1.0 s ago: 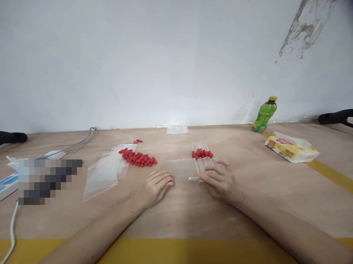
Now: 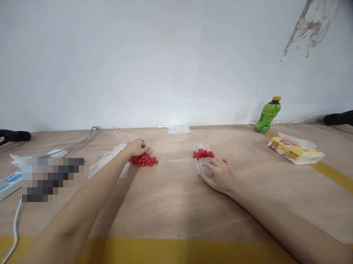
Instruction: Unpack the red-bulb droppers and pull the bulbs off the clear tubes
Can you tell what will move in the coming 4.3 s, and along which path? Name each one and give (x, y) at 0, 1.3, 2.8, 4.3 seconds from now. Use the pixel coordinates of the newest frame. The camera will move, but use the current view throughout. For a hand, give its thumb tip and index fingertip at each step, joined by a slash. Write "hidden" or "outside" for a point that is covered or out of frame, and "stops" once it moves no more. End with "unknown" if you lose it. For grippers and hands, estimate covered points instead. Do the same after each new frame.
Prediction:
red rubber bulb: hidden (198, 150) (182, 186) hidden
clear dropper tube: hidden hidden (188, 185) (216, 168)
left hand: (150, 149)/(144, 152) (204, 147)/(198, 152) (184, 187)/(186, 185) (147, 143)/(142, 147)
right hand: (200, 172)/(203, 165) (214, 159)/(214, 163) (193, 186)/(190, 187) (217, 165)/(215, 165)

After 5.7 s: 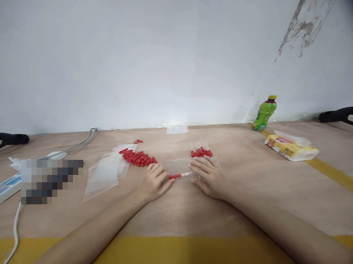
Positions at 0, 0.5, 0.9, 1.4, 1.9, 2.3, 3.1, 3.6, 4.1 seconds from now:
red rubber bulb: (174, 177) (182, 180) (182, 184) (181, 187) (181, 188) (145, 150) hidden hidden hidden
clear dropper tube: (188, 174) (187, 180) (187, 183) (187, 186) (188, 188) (209, 165) (212, 167) hidden hidden
red rubber bulb: hidden hidden hidden hidden hidden (193, 154) (193, 154) (192, 153) (179, 151)
left hand: (171, 179)/(170, 176) (183, 183)/(187, 177) (182, 185)/(185, 180) (182, 187)/(184, 187) (182, 189)/(182, 190) (148, 151)/(150, 154) (144, 143)/(143, 145) (195, 153)/(188, 157) (178, 155)/(176, 156)
right hand: (193, 180)/(189, 167) (191, 180)/(188, 179) (190, 184)/(186, 184) (190, 188)/(187, 186) (195, 189)/(189, 186) (209, 165)/(204, 161) (211, 162)/(207, 160) (201, 168)/(201, 165) (205, 163)/(204, 157)

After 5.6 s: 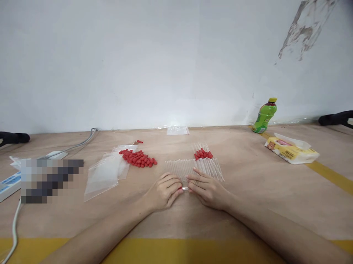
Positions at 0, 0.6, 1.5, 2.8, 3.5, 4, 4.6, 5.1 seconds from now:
red rubber bulb: (180, 189) (133, 143) hidden hidden hidden hidden hidden hidden
clear dropper tube: (186, 188) (214, 165) (213, 170) hidden hidden hidden hidden hidden
red rubber bulb: hidden hidden hidden (173, 177) (182, 184) (181, 187) (180, 190) (135, 147)
clear dropper tube: hidden hidden hidden (187, 173) (186, 184) (186, 187) (188, 190) (209, 165)
left hand: (181, 191)/(184, 189) (135, 145)/(137, 143) (155, 143)/(153, 144) (168, 179)/(169, 176) (181, 187)/(186, 182) (181, 189)/(185, 185) (181, 193)/(183, 190) (135, 150)/(137, 145)
right hand: (192, 190)/(187, 190) (217, 164)/(211, 157) (211, 160)/(211, 164) (197, 177)/(193, 164) (189, 187)/(185, 184) (190, 188)/(187, 189) (196, 192)/(189, 189) (209, 161)/(205, 157)

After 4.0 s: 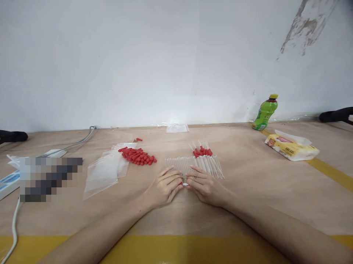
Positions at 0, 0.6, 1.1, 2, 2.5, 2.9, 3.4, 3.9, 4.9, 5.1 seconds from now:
red rubber bulb: (181, 185) (180, 187) (134, 145) (129, 146) hidden hidden hidden hidden hidden hidden
clear dropper tube: (186, 184) (188, 187) (209, 162) hidden hidden hidden hidden hidden hidden hidden
red rubber bulb: hidden hidden hidden hidden hidden (193, 152) (173, 166) (181, 180) (179, 186) (165, 171)
clear dropper tube: hidden hidden hidden hidden hidden hidden (186, 167) (186, 180) (187, 186) (197, 167)
left hand: (181, 186)/(184, 183) (180, 190)/(183, 187) (134, 148)/(136, 143) (138, 143)/(136, 147) (192, 149)/(187, 152) (198, 148)/(195, 149) (179, 166)/(178, 166) (181, 184)/(184, 178) (177, 187)/(181, 185) (165, 172)/(167, 169)
right hand: (190, 185)/(186, 187) (196, 189)/(189, 187) (209, 159)/(205, 155) (193, 171)/(197, 168) (207, 161)/(208, 161) (211, 158)/(210, 159) (200, 171)/(198, 155) (189, 181)/(185, 181) (197, 186)/(190, 184) (201, 170)/(197, 167)

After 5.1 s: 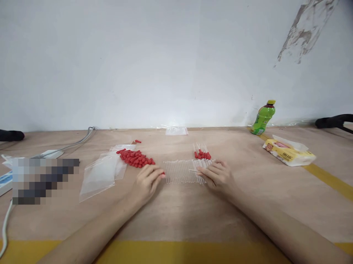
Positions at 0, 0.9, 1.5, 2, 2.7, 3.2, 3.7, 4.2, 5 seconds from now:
red rubber bulb: (163, 174) (121, 150) (122, 145) hidden hidden hidden hidden hidden hidden
red rubber bulb: hidden hidden hidden (196, 155) (172, 171) (177, 184) (177, 188) (175, 190) (124, 144)
clear dropper tube: hidden hidden hidden hidden (186, 171) (182, 183) (184, 188) (184, 190) hidden
left hand: (163, 175)/(166, 172) (130, 146)/(126, 149) (133, 142)/(132, 144) (197, 152)/(190, 156) (173, 172)/(172, 172) (179, 188)/(182, 179) (178, 190)/(182, 187) (174, 190)/(177, 188) (126, 145)/(122, 143)
right hand: (199, 174)/(196, 171) (189, 175)/(191, 173) (192, 176)/(194, 169) (214, 158)/(215, 163) (197, 177)/(194, 160) (188, 184)/(182, 182) (187, 189)/(184, 190) (196, 189)/(188, 188) (192, 169)/(192, 171)

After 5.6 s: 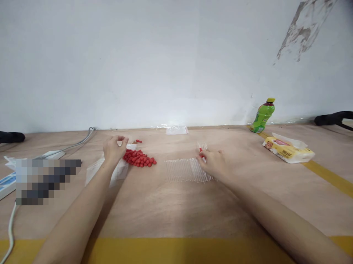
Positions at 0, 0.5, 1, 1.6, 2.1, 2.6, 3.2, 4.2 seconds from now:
red rubber bulb: hidden (210, 155) (210, 150) (185, 180) (187, 183) (220, 154) (224, 158) (218, 160)
clear dropper tube: hidden hidden (205, 142) (182, 180) (179, 182) (161, 167) (165, 169) hidden
left hand: (128, 139)/(126, 140) (176, 176)/(174, 176) (175, 174)/(174, 174) (178, 181)/(182, 176) (173, 184)/(176, 181) (154, 170)/(160, 161) (167, 172)/(168, 167) (168, 180)/(169, 163)
right hand: (200, 156)/(200, 158) (207, 151)/(210, 155) (208, 146)/(210, 152) (188, 181)/(185, 180) (191, 183)/(187, 183) (215, 155)/(215, 154) (219, 158)/(218, 157) (207, 151)/(211, 154)

